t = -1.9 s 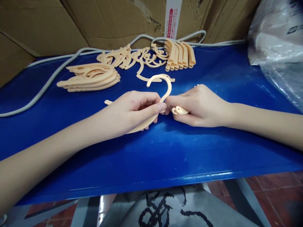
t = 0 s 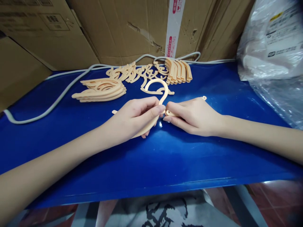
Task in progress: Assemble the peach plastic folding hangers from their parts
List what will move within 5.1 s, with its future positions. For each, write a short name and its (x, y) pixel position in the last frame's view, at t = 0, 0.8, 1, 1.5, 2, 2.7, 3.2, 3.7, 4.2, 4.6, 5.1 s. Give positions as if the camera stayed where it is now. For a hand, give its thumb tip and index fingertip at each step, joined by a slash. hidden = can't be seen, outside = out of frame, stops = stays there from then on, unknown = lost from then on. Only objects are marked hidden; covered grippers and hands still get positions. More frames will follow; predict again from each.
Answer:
peach hanger arm with hook: (152, 122) (152, 122) (153, 120) (155, 120) (151, 118) (148, 123) (146, 124) (143, 122) (146, 123) (146, 125) (149, 122)
peach grooved hanger arm: (174, 113) (171, 114) (174, 113) (180, 108) (179, 107) (184, 110) (183, 109) (181, 108) (183, 109) (183, 110) (181, 111)
left hand: (170, 108)/(158, 120) (169, 107)/(154, 121) (170, 107)/(156, 121) (175, 109)/(164, 119) (166, 107)/(159, 119) (169, 114)/(166, 125) (162, 114)/(162, 126) (161, 111)/(162, 124) (162, 115)/(163, 127) (167, 117)/(161, 126) (161, 112)/(161, 126)
right hand: (165, 119)/(173, 120) (165, 121)/(174, 122) (165, 120)/(168, 119) (166, 120)/(165, 113) (165, 117)/(168, 111) (166, 120)/(167, 113) (163, 122)/(168, 117) (164, 119)/(164, 114) (165, 120)/(168, 117) (163, 123)/(169, 119) (164, 122)/(169, 120)

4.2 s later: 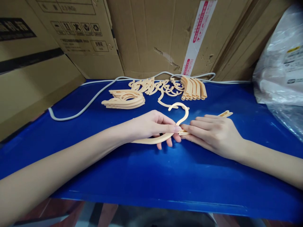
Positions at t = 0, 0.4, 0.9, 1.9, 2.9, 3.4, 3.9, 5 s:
peach hanger arm with hook: (167, 136) (166, 137) (169, 134) (180, 122) (175, 122) (173, 123) (179, 130) (192, 128)
peach grooved hanger arm: (202, 127) (201, 128) (199, 128) (198, 128) (189, 106) (183, 105) (188, 97) (185, 111)
left hand: (183, 130)/(181, 141) (187, 133)/(180, 140) (181, 127)/(179, 139) (181, 129)/(171, 138) (177, 130)/(165, 134) (177, 129)/(165, 132) (180, 136)/(171, 131) (177, 130)/(175, 126)
right hand: (184, 135)/(185, 132) (182, 137)/(185, 133) (183, 137)/(185, 135) (182, 136)/(183, 133) (181, 129)/(190, 110) (181, 132)/(181, 114) (189, 123)/(187, 118) (199, 113)/(193, 113)

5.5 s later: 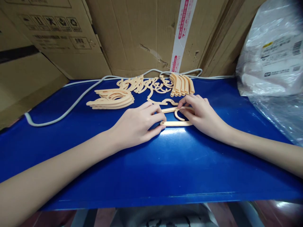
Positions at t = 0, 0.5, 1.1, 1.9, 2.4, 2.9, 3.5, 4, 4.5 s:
peach hanger arm with hook: (180, 124) (178, 123) (175, 124) (172, 117) (169, 126) (176, 121) (174, 122) (172, 123) (170, 125)
peach grooved hanger arm: (172, 109) (174, 110) (169, 110) (183, 96) (185, 100) (188, 97) (190, 95) (189, 96) (185, 99)
small curved peach hanger clip: (154, 116) (154, 116) (154, 116) (159, 113) (159, 114) (157, 117) (159, 121) (162, 121) hidden
left hand: (165, 125)/(163, 123) (153, 107)/(159, 103) (154, 110)/(153, 106) (152, 115)/(157, 114) (156, 115)/(156, 115) (169, 130)/(154, 122) (166, 126)/(155, 125) (163, 127)/(151, 125) (165, 126)/(151, 126)
right hand: (185, 109)/(179, 110) (179, 111)/(176, 111) (170, 127)/(167, 121) (174, 121)/(174, 119) (172, 130)/(170, 125) (173, 125)/(169, 118) (172, 126)/(167, 119) (173, 128)/(166, 119) (172, 129)/(167, 123)

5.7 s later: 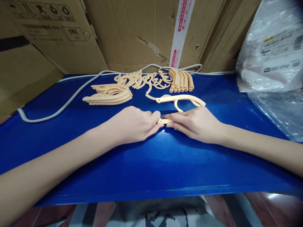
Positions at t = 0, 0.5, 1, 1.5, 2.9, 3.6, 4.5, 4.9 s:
peach hanger arm with hook: (169, 121) (168, 122) (168, 122) (168, 123) (171, 119) (176, 119) (176, 126) (173, 124)
peach grooved hanger arm: (182, 97) (181, 99) (181, 100) (179, 100) (169, 93) (171, 95) (170, 91) (169, 93)
small curved peach hanger clip: hidden hidden hidden hidden hidden hidden (154, 130) (165, 109)
left hand: (161, 124)/(148, 125) (161, 125)/(148, 125) (162, 125)/(149, 125) (158, 126)/(149, 127) (149, 126)/(144, 127) (151, 125)/(147, 126) (148, 126)/(159, 128) (152, 117)/(163, 123)
right hand: (169, 124)/(164, 120) (170, 125)/(161, 118) (170, 125)/(160, 117) (170, 126)/(161, 121) (178, 109)/(177, 111) (179, 101)/(174, 105) (181, 100)/(171, 102) (183, 101)/(171, 102)

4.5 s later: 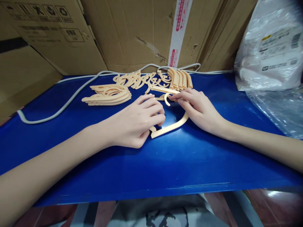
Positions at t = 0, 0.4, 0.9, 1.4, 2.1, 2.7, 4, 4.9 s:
peach hanger arm with hook: (175, 125) (172, 123) (169, 120) (168, 116) (164, 122) (155, 132) (150, 121) (146, 117)
peach grooved hanger arm: (168, 91) (167, 93) (170, 88) (173, 85) (168, 104) (166, 116) (157, 132) (153, 131)
small curved peach hanger clip: (153, 129) (163, 109) (163, 102) hidden hidden hidden hidden hidden
small curved peach hanger clip: (160, 98) (160, 98) (160, 98) (160, 98) (160, 98) (160, 98) (171, 118) (177, 117)
left hand: (147, 126)/(158, 128) (151, 116)/(162, 122) (159, 124)/(158, 120) (154, 118)/(162, 114) (154, 118)/(159, 112) (152, 119)/(155, 121) (144, 114)/(150, 109) (136, 110)/(145, 106)
right hand: (180, 100)/(169, 101) (181, 101)/(170, 102) (178, 99)/(171, 100) (179, 98)/(172, 99) (174, 112)/(165, 104) (171, 110)/(166, 103) (172, 112)/(168, 113) (175, 108)/(168, 109)

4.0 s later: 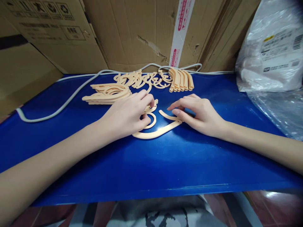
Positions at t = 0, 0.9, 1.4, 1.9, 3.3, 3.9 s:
peach grooved hanger arm: (158, 132) (154, 131) (157, 129) (160, 127) (161, 117) (162, 116)
small curved peach hanger clip: (172, 118) (179, 117) (184, 118) (184, 115) (175, 105) (179, 108)
left hand: (145, 113)/(151, 109) (138, 109)/(146, 106) (160, 131)/(159, 125) (161, 130)/(158, 129) (164, 121)/(156, 125) (166, 119)/(164, 120)
right hand: (173, 112)/(169, 113) (177, 108)/(170, 109) (192, 110)/(187, 118) (193, 122)/(190, 124) (177, 107)/(182, 114) (172, 115)/(167, 117)

